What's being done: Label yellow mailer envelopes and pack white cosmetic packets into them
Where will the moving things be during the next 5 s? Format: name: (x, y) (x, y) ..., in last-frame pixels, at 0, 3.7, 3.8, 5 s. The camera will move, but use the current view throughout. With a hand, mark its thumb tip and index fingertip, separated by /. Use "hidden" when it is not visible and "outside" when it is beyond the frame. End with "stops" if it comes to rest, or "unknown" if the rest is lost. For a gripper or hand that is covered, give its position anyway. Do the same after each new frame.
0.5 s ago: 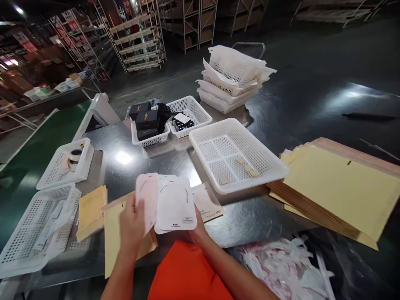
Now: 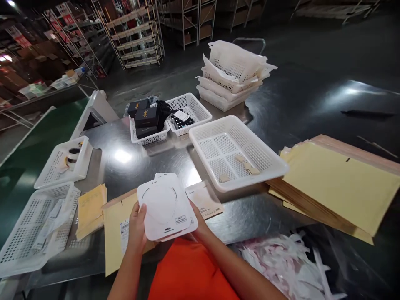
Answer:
stack of white packets with a circle print: (166, 207) (172, 222) (172, 222) (154, 221)
bunch of white and peach cosmetic packets: (204, 201) (204, 201) (204, 201) (187, 219)
left hand: (146, 203)/(144, 200) (162, 223)/(159, 219) (163, 224)/(160, 219) (166, 221)/(172, 217)
right hand: (180, 206)/(178, 198) (215, 202)/(221, 195) (216, 202)/(221, 196) (213, 205)/(217, 204)

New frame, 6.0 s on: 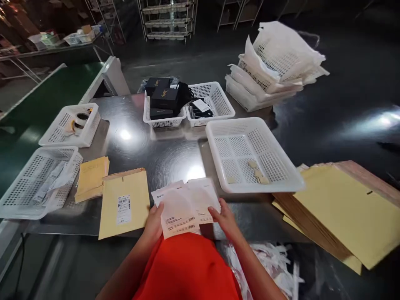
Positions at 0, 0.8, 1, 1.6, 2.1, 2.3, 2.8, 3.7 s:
bunch of white and peach cosmetic packets: (184, 208) (201, 207) (197, 209) (196, 209) (176, 207) (173, 206) (181, 224) (181, 220)
left hand: (165, 201)/(166, 200) (163, 209)/(154, 205) (159, 208)/(152, 205) (158, 211)/(154, 209) (161, 203)/(163, 200) (165, 201)/(165, 200) (172, 210)/(171, 197) (175, 205)/(175, 204)
right hand: (209, 205)/(209, 201) (209, 212)/(209, 203) (205, 216)/(205, 207) (202, 215)/(204, 207) (187, 212)/(185, 204) (186, 213)/(184, 204) (193, 201)/(190, 190) (203, 183)/(203, 178)

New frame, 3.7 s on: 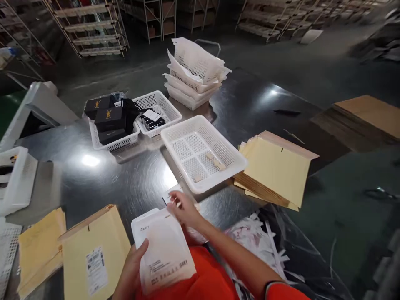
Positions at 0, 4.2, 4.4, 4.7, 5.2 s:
bunch of white and peach cosmetic packets: (162, 250) (109, 257) (107, 255) (105, 258) hidden
small yellow mailer envelope: (41, 248) (77, 256) (75, 262) (64, 269) (80, 251)
left hand: (150, 238)/(153, 233) (102, 263)/(108, 257) (99, 262)/(103, 260) (90, 254)/(93, 255) (98, 269)/(105, 266)
right hand: (171, 199)/(170, 193) (119, 267)/(119, 264) (116, 262)/(118, 261) (117, 266)/(115, 264) (109, 268)/(109, 252)

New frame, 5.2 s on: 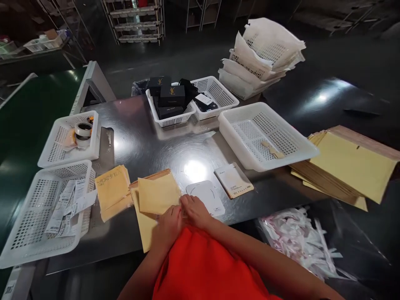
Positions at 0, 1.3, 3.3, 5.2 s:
bunch of white and peach cosmetic packets: (234, 180) (234, 180) (234, 180) (218, 199)
small yellow mailer envelope: (159, 197) (149, 216) (184, 162) (184, 162)
left hand: (178, 212)/(181, 213) (193, 215)/(198, 215) (204, 206)/(192, 203) unknown
right hand: (182, 215)/(180, 204) (190, 222)/(199, 231) (242, 185)/(251, 184) (254, 196)/(249, 192)

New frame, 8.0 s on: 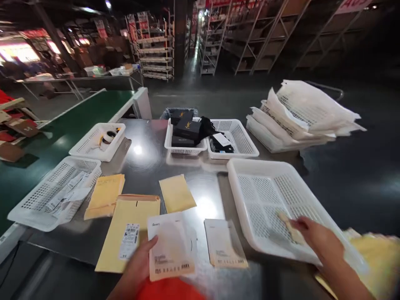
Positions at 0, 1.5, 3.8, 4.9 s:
bunch of white and peach cosmetic packets: (171, 245) (207, 277) (174, 240) (216, 273)
small tan sachet: (294, 230) (208, 275) hidden (216, 279)
left hand: (159, 236)/(161, 233) (168, 250)/(163, 241) (173, 250)/(175, 264) (105, 206)/(103, 206)
right hand: (277, 217)/(288, 227) (212, 276)/(225, 283) (170, 266)/(181, 252) (212, 290)/(219, 287)

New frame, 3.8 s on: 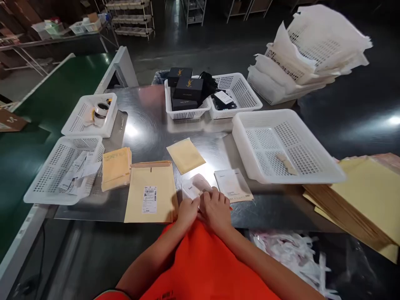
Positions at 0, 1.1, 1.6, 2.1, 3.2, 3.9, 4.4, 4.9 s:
bunch of white and peach cosmetic packets: (197, 189) (232, 206) (214, 193) (175, 197) (179, 196) (168, 201) hidden hidden
small yellow mailer envelope: (116, 167) (118, 164) (128, 178) (148, 194) (149, 198) (143, 196) (148, 191) (161, 218)
small tan sachet: hidden (233, 210) (217, 197) hidden hidden hidden hidden hidden
left hand: (198, 196)/(201, 206) (121, 178)/(119, 179) (144, 181)/(143, 183) (162, 204)/(166, 197) (166, 202)/(166, 201) (158, 196)/(160, 197) (171, 198)/(173, 199) (172, 195)/(178, 196)
right hand: (197, 208)/(205, 196) (231, 218)/(236, 215) (214, 206)/(220, 200) (181, 209)/(184, 202) (186, 207)/(189, 202) (183, 211)/(177, 206) (178, 206)/(174, 197) (189, 228)/(170, 191)

